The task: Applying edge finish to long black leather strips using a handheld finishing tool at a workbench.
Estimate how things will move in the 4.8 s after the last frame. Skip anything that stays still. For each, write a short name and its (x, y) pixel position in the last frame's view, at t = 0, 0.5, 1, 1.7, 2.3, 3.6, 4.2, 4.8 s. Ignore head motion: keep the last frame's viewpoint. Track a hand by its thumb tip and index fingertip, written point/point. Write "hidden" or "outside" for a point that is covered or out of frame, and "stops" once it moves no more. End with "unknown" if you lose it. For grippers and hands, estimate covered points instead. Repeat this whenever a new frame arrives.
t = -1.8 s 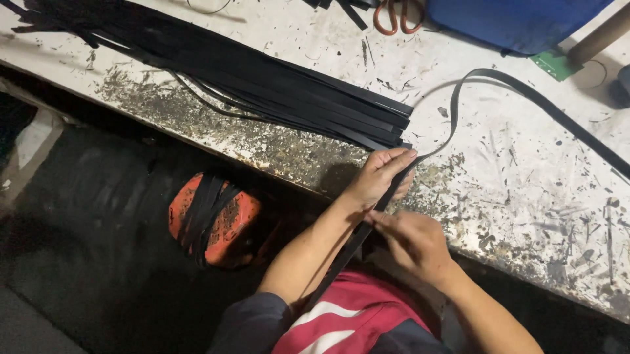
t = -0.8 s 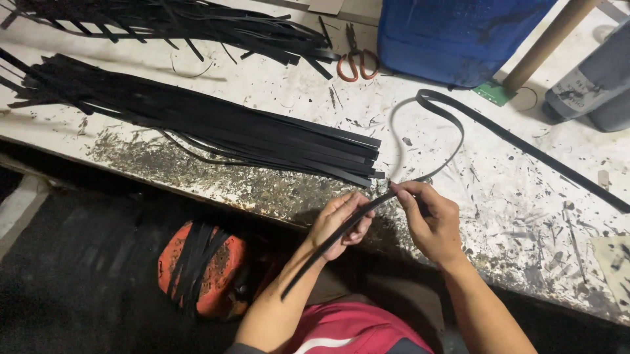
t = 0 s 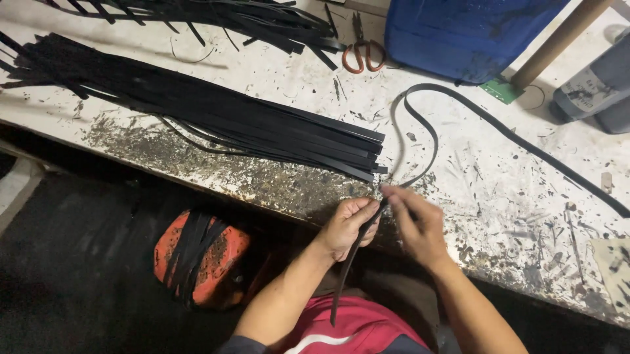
small reddish-brown edge finishing tool: (388, 193) (377, 209) (357, 223) (370, 210) (369, 210) (353, 232) (359, 242) (362, 228)
left hand: (380, 202)/(377, 220) (380, 202)/(381, 213) (380, 186)/(382, 203) (370, 207)/(379, 210) (366, 206)/(375, 216) (369, 191)/(373, 205) (360, 186)/(363, 200) (371, 193)/(375, 202)
right hand: (388, 198)/(380, 190) (381, 218)/(373, 207) (361, 236)/(353, 216) (372, 219)/(369, 206) (372, 218)/(367, 202) (356, 242)/(349, 231) (364, 250)/(355, 235) (363, 237)/(363, 226)

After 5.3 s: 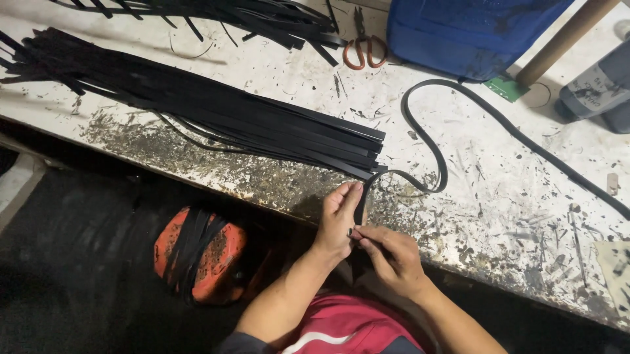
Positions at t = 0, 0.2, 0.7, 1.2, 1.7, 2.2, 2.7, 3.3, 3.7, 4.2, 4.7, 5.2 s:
small reddish-brown edge finishing tool: (356, 234) (361, 227) (359, 229) (370, 232) (386, 209) (376, 239) (384, 203) (333, 270) (343, 254) (389, 207) (388, 205) (415, 177)
left hand: (360, 183)/(367, 198) (364, 184)/(370, 199) (363, 188)/(361, 197) (358, 183)/(359, 194) (361, 178)/(362, 191) (365, 186)/(361, 199) (369, 191)/(368, 202) (365, 187)/(367, 198) (360, 188)/(362, 201) (355, 211)/(357, 228) (353, 228)/(352, 224) (318, 246)/(320, 246)
right hand: (357, 238)/(351, 229) (362, 233)/(357, 221) (367, 237)/(358, 222) (375, 239)/(370, 224) (389, 214)/(384, 200) (384, 248)/(376, 233) (386, 213)/(382, 197) (353, 275)/(329, 272) (346, 262)/(336, 258) (366, 204)/(363, 188) (364, 199)/(363, 205) (397, 179)/(388, 181)

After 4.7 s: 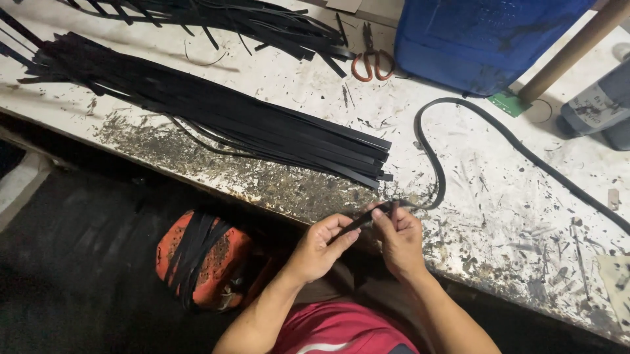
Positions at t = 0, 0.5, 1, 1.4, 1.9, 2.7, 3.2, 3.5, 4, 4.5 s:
long black leather strip: (425, 106) (430, 100) (442, 129) (432, 170) (283, 234) (236, 311) (192, 301) (177, 282) (133, 299) (149, 301)
small reddish-brown edge finishing tool: (395, 211) (420, 185) (374, 214) (454, 162) (374, 156) (213, 277) (197, 230) (190, 204) (177, 237) (163, 275)
left hand: (359, 233)/(358, 230) (324, 250)/(327, 251) (354, 246)/(345, 217) (291, 274)/(301, 255) outside outside outside outside outside outside
right hand: (371, 204)/(369, 211) (403, 186)/(394, 188) (357, 212)/(378, 234) (426, 164)/(430, 166) (380, 143)/(374, 145) (211, 289)/(215, 292) (189, 241)/(197, 249) (176, 214)/(192, 204) (169, 310)/(145, 302) (147, 287)/(144, 278)

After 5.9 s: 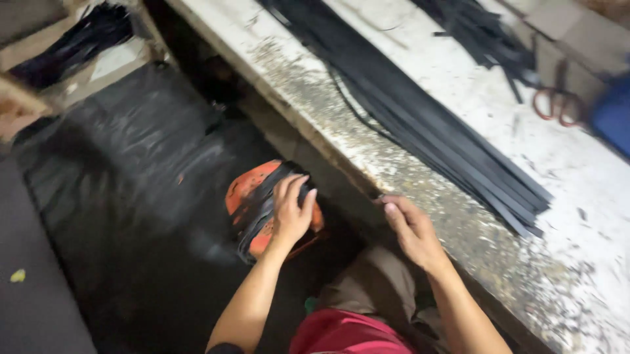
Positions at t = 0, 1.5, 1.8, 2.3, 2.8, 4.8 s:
long black leather strip: (348, 105) (376, 127) (405, 183) (369, 266) outside outside
small reddish-brown edge finishing tool: (384, 202) (515, 247) (520, 254) (580, 282) (543, 297) (618, 267)
left hand: (313, 190)/(306, 177) (428, 151)/(423, 152) (464, 247)/(453, 252) (428, 318)/(418, 322) unknown
right hand: (389, 204)/(377, 198) (508, 250)/(501, 238) (518, 244)/(501, 262) (555, 267)/(551, 289) (518, 283)/(518, 295) (593, 248)/(597, 245)

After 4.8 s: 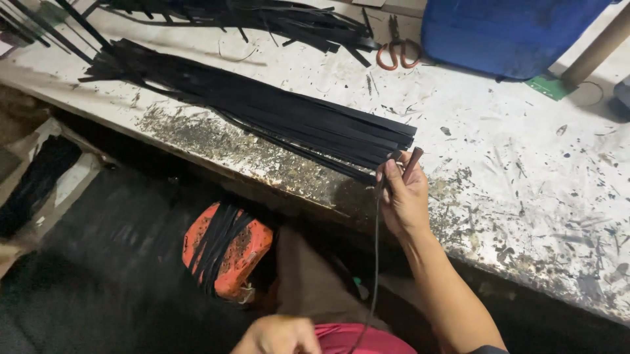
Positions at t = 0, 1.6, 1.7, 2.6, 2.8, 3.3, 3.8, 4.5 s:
long black leather strip: (366, 325) (280, 277) (272, 300) (327, 313) (366, 276) (309, 291) (302, 298) (269, 289)
small reddish-brown edge finishing tool: (411, 164) hidden (300, 323) (415, 278) (386, 287) hidden hidden (415, 208)
right hand: (387, 160)/(392, 156) (302, 341)/(311, 335) (291, 333)/(292, 335) (388, 276)/(381, 279) (358, 300)/(354, 299) unknown

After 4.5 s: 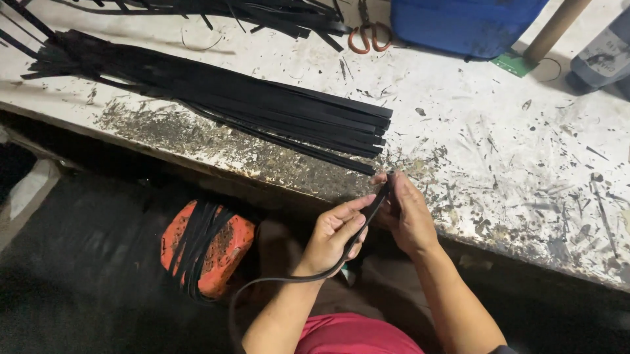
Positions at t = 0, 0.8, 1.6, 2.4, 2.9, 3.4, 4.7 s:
small reddish-brown edge finishing tool: (393, 189) (371, 192) (379, 176) (357, 203) (363, 202) (383, 192) (372, 188)
left hand: (363, 215)/(371, 198) (347, 210)/(358, 197) (337, 215)/(348, 198) (337, 215)/(346, 199) (338, 210)/(345, 195) (332, 203)/(341, 189) (345, 213)/(354, 204)
right hand: (404, 181)/(374, 179) (370, 212)/(359, 195) (378, 189)/(375, 173) (373, 203)/(360, 187) (363, 211)/(353, 199) (377, 203)/(371, 189) (363, 199)/(356, 198)

